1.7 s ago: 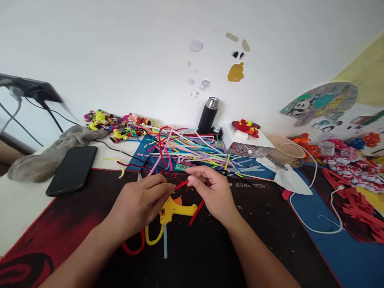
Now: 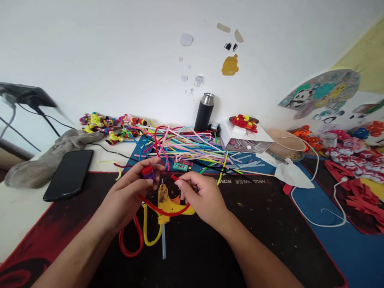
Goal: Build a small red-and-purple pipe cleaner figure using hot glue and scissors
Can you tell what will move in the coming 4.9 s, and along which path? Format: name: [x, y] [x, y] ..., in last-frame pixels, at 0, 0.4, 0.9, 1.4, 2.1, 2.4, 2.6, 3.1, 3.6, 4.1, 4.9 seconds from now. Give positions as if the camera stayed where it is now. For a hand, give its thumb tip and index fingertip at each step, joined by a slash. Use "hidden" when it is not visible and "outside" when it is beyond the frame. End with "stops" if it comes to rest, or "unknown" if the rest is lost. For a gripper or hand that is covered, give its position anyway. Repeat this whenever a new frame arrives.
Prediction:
long red pipe cleaner: [174, 214] [174, 224] [171, 225] [171, 226] [169, 228] [169, 228] [171, 227] [172, 223] [171, 223] [173, 221] [174, 219]
red and purple pipe cleaner figure: [149, 174] [154, 173] [155, 174] [156, 174] [161, 180] [164, 180] [166, 180] [164, 183] [163, 183] [167, 179] [167, 181]
left hand: [157, 177]/[160, 162] [163, 176]/[160, 165] [161, 174]/[162, 163] [166, 179]/[161, 171] [168, 184]/[170, 170] [169, 184]/[172, 171] [168, 183]/[172, 170] [172, 186]/[169, 171] [171, 184]/[162, 178] [168, 182]/[163, 172] [167, 182]/[160, 177]
right hand: [176, 182]/[175, 189] [175, 179]/[174, 189] [175, 180]/[175, 191] [174, 180]/[173, 190] [173, 182]/[173, 191] [172, 183]/[173, 191] [173, 181]/[176, 190] [176, 177]/[175, 186] [173, 180]/[175, 190] [177, 176]/[179, 186] [177, 174]/[180, 184]

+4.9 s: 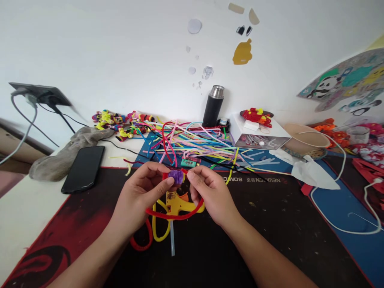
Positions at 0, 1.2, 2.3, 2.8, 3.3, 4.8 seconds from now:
long red pipe cleaner: [182, 217] [195, 223] [195, 219] [197, 219] [197, 219] [194, 215]
right hand: [186, 170]/[188, 180] [178, 182]/[174, 174] [180, 182]/[177, 172] [186, 185]/[178, 173] [187, 186]/[177, 173] [188, 187]/[178, 171]

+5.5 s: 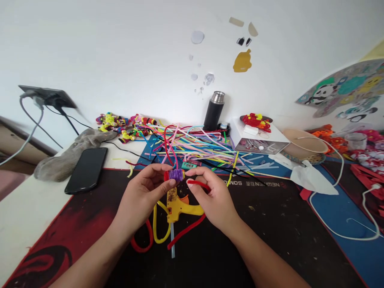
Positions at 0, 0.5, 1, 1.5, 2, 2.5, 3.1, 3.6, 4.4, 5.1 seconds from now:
long red pipe cleaner: [201, 219] [199, 225] [197, 229] [177, 224] [173, 228] [166, 219] [162, 225] [129, 203] [120, 191] [137, 194]
red and purple pipe cleaner figure: [175, 175] [175, 174] [178, 179] [169, 168] [163, 165] [162, 181] [163, 191] [147, 182] [142, 179] [154, 188]
yellow hot glue gun: [176, 207] [176, 207] [176, 207] [176, 207] [176, 207] [176, 207] [176, 207] [176, 206] [176, 197] [203, 167]
left hand: [178, 179]/[170, 170] [177, 180]/[171, 171] [179, 182]/[174, 174] [169, 170]/[165, 165] [164, 167]/[158, 161] [176, 175]/[174, 180] [184, 186]/[179, 187] [159, 164]/[155, 171] [153, 162]/[149, 165] [170, 169]/[165, 174]
right hand: [189, 183]/[185, 176] [185, 188]/[179, 189] [183, 192]/[175, 186] [178, 188]/[176, 191] [180, 187]/[180, 197] [181, 184]/[181, 190] [177, 189]/[179, 196] [175, 215]/[181, 190] [183, 208]/[179, 199] [195, 173]/[190, 178]

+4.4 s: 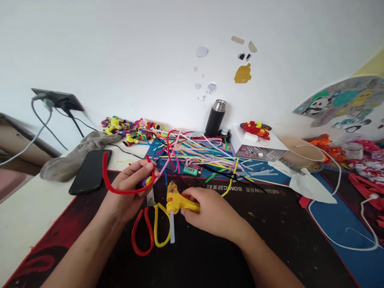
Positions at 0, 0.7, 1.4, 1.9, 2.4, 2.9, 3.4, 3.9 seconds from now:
long red pipe cleaner: [126, 192] [141, 195] [142, 196] [142, 196] [142, 197] [142, 197] [140, 196] [138, 195]
red and purple pipe cleaner figure: [146, 182] [157, 190] stops
yellow hot glue gun: [177, 201] [204, 171] [199, 178] [200, 177] [202, 177] [203, 176] [201, 177] [200, 178]
left hand: [158, 166]/[153, 168] [174, 173]/[168, 177] [174, 172]/[168, 176] [173, 173]/[168, 177] [174, 175]/[168, 179] [175, 177]/[168, 179] [174, 175]/[167, 176] [172, 173]/[166, 174]
right hand: [184, 212]/[180, 202] [197, 177]/[191, 182] [191, 184]/[195, 203] [191, 184]/[195, 203] [192, 183]/[198, 207] [193, 182]/[199, 206] [192, 184]/[199, 206] [191, 185]/[201, 210]

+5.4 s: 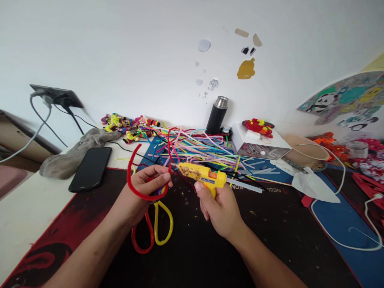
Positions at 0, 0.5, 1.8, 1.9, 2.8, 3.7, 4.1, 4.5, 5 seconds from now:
right hand: [194, 181]/[205, 208] [193, 182]/[205, 210] [194, 183]/[205, 209] [193, 183]/[204, 208] [189, 186]/[195, 206] [189, 186]/[196, 206] [193, 184]/[203, 207] stops

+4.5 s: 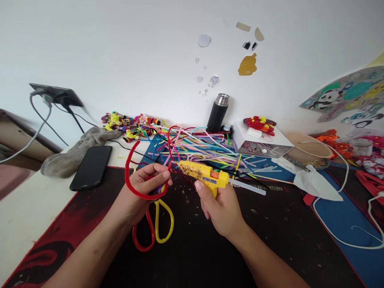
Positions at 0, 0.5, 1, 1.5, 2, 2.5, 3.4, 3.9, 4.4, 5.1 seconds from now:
long red pipe cleaner: [137, 193] [134, 190] [132, 190] [132, 190] [124, 183] [128, 196] [148, 214] [151, 222] [157, 229] [186, 195]
red and purple pipe cleaner figure: [160, 189] [159, 188] [159, 187] [159, 186] [149, 176] [153, 179] [162, 184] [165, 188] [169, 190] [160, 165]
yellow hot glue gun: [207, 175] [204, 176] [202, 177] [201, 178] [204, 172] [186, 191] [180, 206] stops
left hand: [175, 172]/[167, 175] [174, 170]/[166, 172] [173, 170]/[165, 172] [173, 169]/[165, 172] [160, 161]/[155, 164] [163, 163]/[156, 167] [178, 177]/[171, 180] [180, 186]/[175, 186] [183, 188]/[179, 187] [167, 169]/[162, 156]
right hand: [194, 180]/[203, 205] [193, 181]/[203, 206] [190, 184]/[198, 203] [190, 185]/[193, 201] [195, 179]/[197, 192] [190, 197]/[192, 194] [178, 192]/[176, 197] [179, 191]/[180, 204] [182, 189]/[181, 205] [197, 180]/[202, 192]

